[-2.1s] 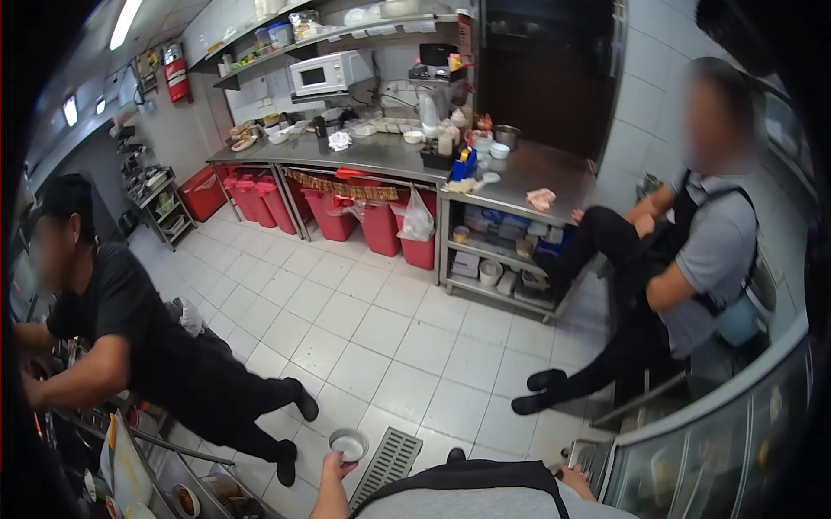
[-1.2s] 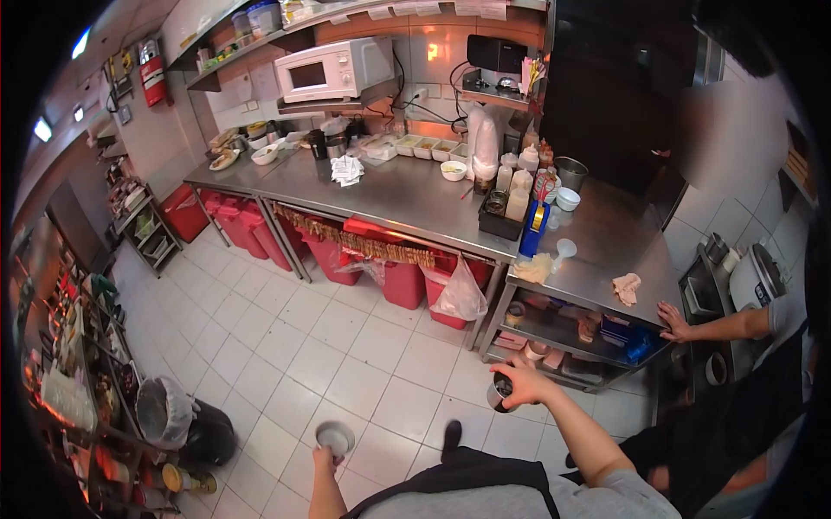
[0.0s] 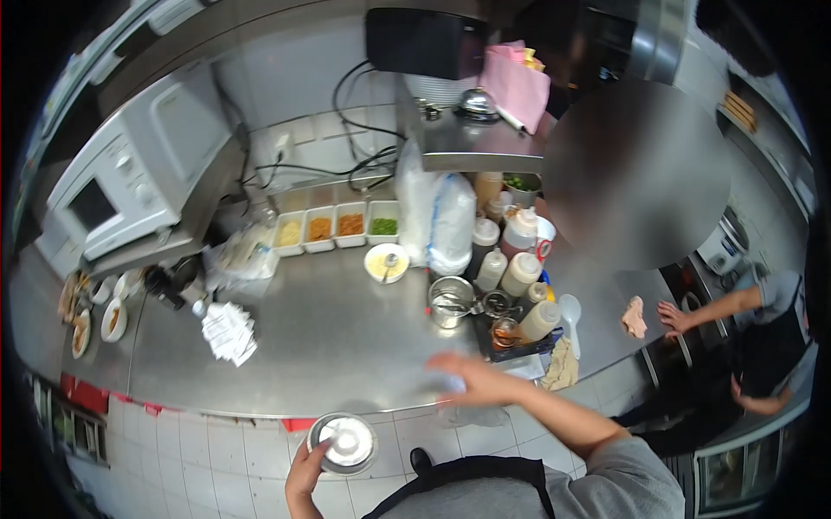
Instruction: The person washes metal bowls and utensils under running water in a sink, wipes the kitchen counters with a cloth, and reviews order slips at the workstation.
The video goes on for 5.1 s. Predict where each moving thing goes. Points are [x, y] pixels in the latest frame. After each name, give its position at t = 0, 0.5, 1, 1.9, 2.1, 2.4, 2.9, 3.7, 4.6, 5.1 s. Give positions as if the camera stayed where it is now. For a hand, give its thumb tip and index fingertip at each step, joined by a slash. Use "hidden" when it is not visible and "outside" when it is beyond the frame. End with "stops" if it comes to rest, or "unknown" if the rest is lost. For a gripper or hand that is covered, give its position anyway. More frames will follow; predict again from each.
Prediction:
shallow metal bowl: [343, 442] [574, 400] [666, 396] [687, 258] [675, 221] [672, 196] stops
pink cloth: [634, 317] [634, 317] [634, 317] [630, 281] [642, 272] [633, 271] [631, 274] [617, 406] [617, 401] [586, 319]
white rice paddle: [570, 317] [570, 317] [570, 317] [570, 317] [570, 317] [570, 317] [570, 317] [570, 317] [632, 341] [658, 424]
left hand: [328, 444]/[331, 438] [579, 387]/[571, 378] [646, 380]/[635, 369] [642, 298]/[640, 280] [653, 283]/[652, 267] [646, 286]/[644, 273] [642, 287]/[642, 273] [633, 393]/[625, 397] [630, 378]/[625, 378] [603, 316]/[586, 304]
right hand: [445, 399]/[429, 357] [607, 400]/[596, 391] [688, 394]/[681, 391] [703, 255]/[699, 257] [689, 219]/[686, 223] [683, 197]/[680, 203] [679, 268]/[674, 268] [612, 371]/[604, 364] [638, 365]/[644, 353] [657, 439]/[658, 434]

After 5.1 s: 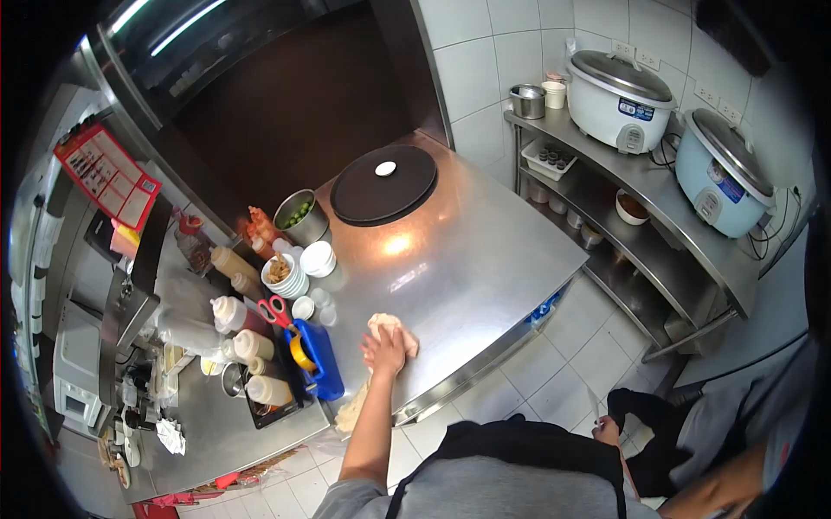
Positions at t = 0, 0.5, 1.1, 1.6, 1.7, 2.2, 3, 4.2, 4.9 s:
pink cloth: [391, 337] [409, 240] [499, 188] [498, 181] [497, 182] [496, 181] [495, 123] [525, 89] [528, 89]
white rice paddle: [597, 407] [634, 340] [547, 75] [532, 83] [532, 84] [536, 88] [541, 96] [544, 99] [546, 104]
left hand: [397, 333]/[375, 325] [420, 225]/[397, 225] [509, 185]/[492, 175] [506, 179]/[493, 172] [504, 178]/[493, 172] [502, 180]/[496, 175] [488, 119]/[490, 121] [523, 90]/[522, 90] [525, 92]/[529, 86]
right hand: [596, 430]/[600, 421] [638, 365]/[638, 357] [558, 84]/[554, 81] [537, 85]/[537, 82] [537, 93]/[537, 90] [542, 115]/[539, 115] [542, 100]/[544, 102] [547, 105]/[548, 107] [540, 114]/[537, 121]

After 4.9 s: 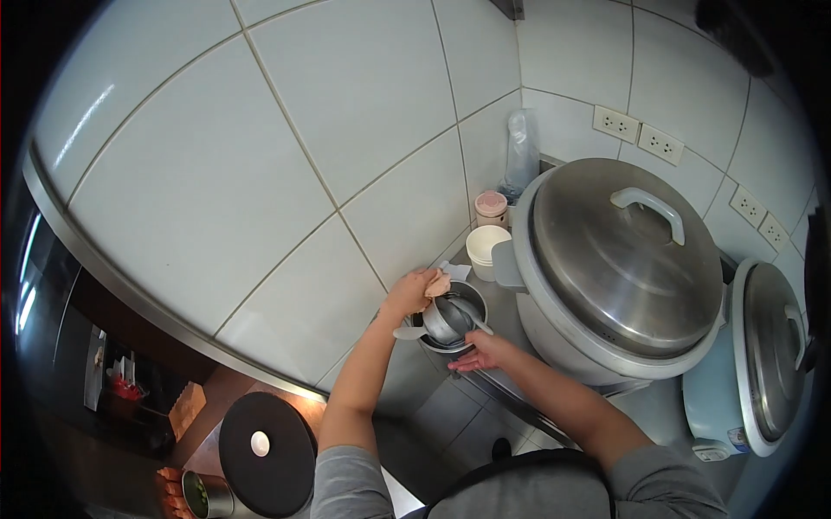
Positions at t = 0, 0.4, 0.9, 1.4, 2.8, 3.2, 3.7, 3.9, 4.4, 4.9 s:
shallow metal bowl: [449, 319] [449, 317] [472, 365] [464, 323] [456, 297] stops
pink cloth: [438, 284] [439, 286] [439, 303] [414, 320] [410, 263] [354, 313] outside outside outside outside
white rice paddle: [471, 318] [470, 317] [502, 358] [495, 320] [477, 293] [477, 293] hidden hidden hidden hidden
steel utensil pot: [452, 320] [451, 319] [476, 364] [469, 322] [459, 303] stops
left hand: [432, 293]/[438, 277] [437, 288]/[437, 280] [443, 308]/[454, 290] [414, 325]/[422, 305] [410, 278]/[411, 272] [355, 337]/[355, 334] [488, 514]/[488, 503] outside outside outside
right hand: [462, 341]/[458, 342] [462, 343]/[457, 343] [496, 389]/[481, 389] [484, 350]/[467, 349] [499, 391]/[494, 379] [527, 414]/[518, 403] [524, 505]/[511, 488] outside outside outside

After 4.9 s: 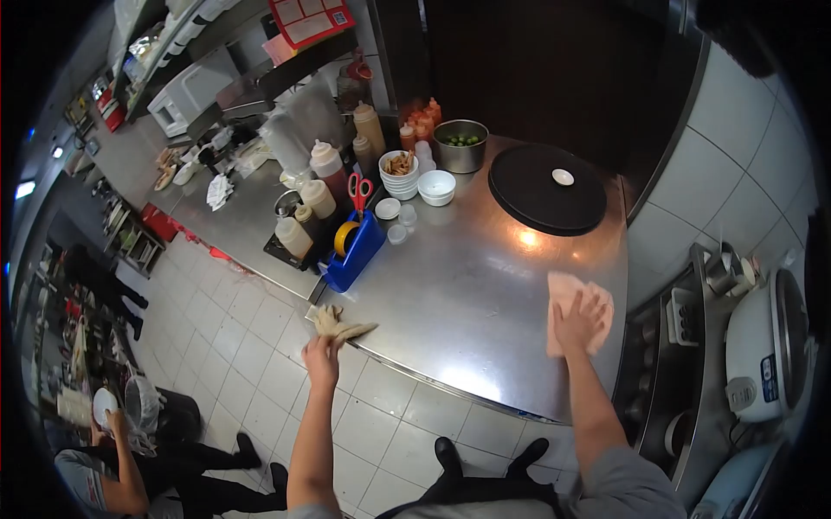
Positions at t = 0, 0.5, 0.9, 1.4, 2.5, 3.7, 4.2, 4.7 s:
pink cloth: [578, 314] [409, 341] [514, 376] hidden hidden hidden hidden hidden
tan cloth: [336, 327] [327, 461] [456, 460] [526, 373] [566, 385] [246, 363] [243, 229] [247, 212]
left hand: [337, 345]/[332, 343] [311, 436]/[305, 437] [452, 467]/[448, 459] [502, 324]/[491, 300] outside [259, 448]/[261, 445] [216, 379]/[217, 378] [186, 292]/[187, 287]
right hand: [551, 311]/[577, 292] [400, 363]/[405, 332] [468, 445]/[471, 403] [552, 335]/[557, 315] [556, 373]/[564, 357] [244, 351]/[240, 347] [234, 239]/[242, 223] [239, 222]/[250, 209]

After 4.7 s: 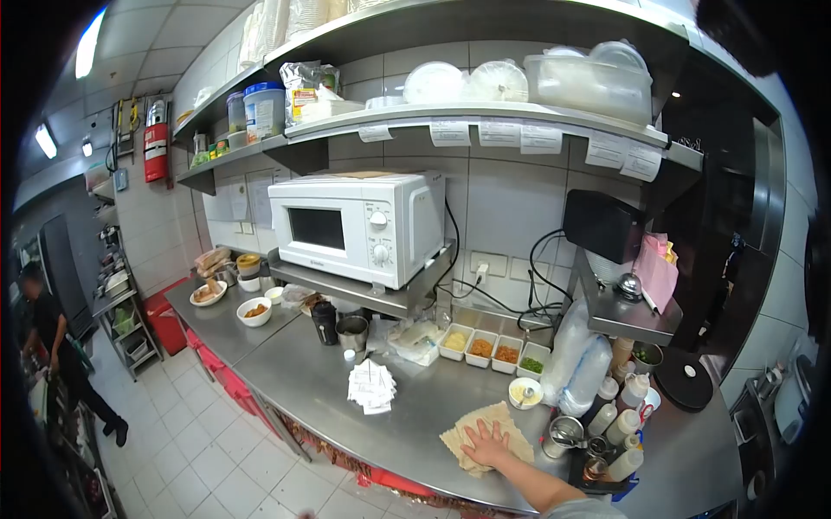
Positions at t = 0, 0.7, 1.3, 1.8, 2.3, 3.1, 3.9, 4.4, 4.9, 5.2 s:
left hand: outside/[310, 512] [305, 233]/[313, 220] [280, 202]/[288, 194] unknown
right hand: [463, 449]/[470, 430] [343, 101]/[358, 104] [371, 114]/[374, 86] unknown

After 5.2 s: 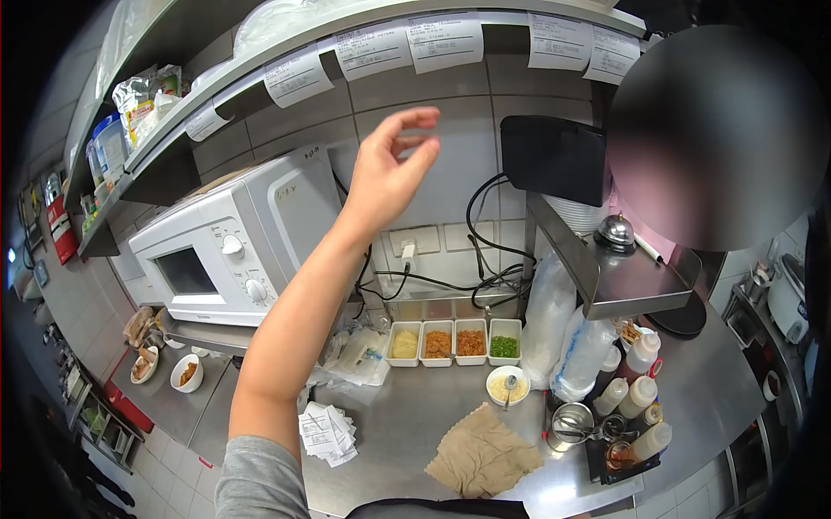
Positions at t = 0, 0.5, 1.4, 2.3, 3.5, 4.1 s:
printed order slip: [445, 43] [425, 219] [401, 428] [405, 429] [402, 407] [468, 63]
red-capped pen: [544, 426] [544, 426] [544, 426] [524, 419] [468, 433] [477, 447]
left hand: [437, 144]/[434, 115] [417, 52]/[395, 46] [400, 447]/[395, 422] [400, 447]/[392, 423] [400, 420]/[394, 394] [451, 68]/[455, 47]
right hand: [581, 503]/[585, 501] outside/[558, 518] [552, 505]/[552, 511] [514, 435]/[521, 437] [458, 430]/[455, 429] [468, 442]/[468, 439]

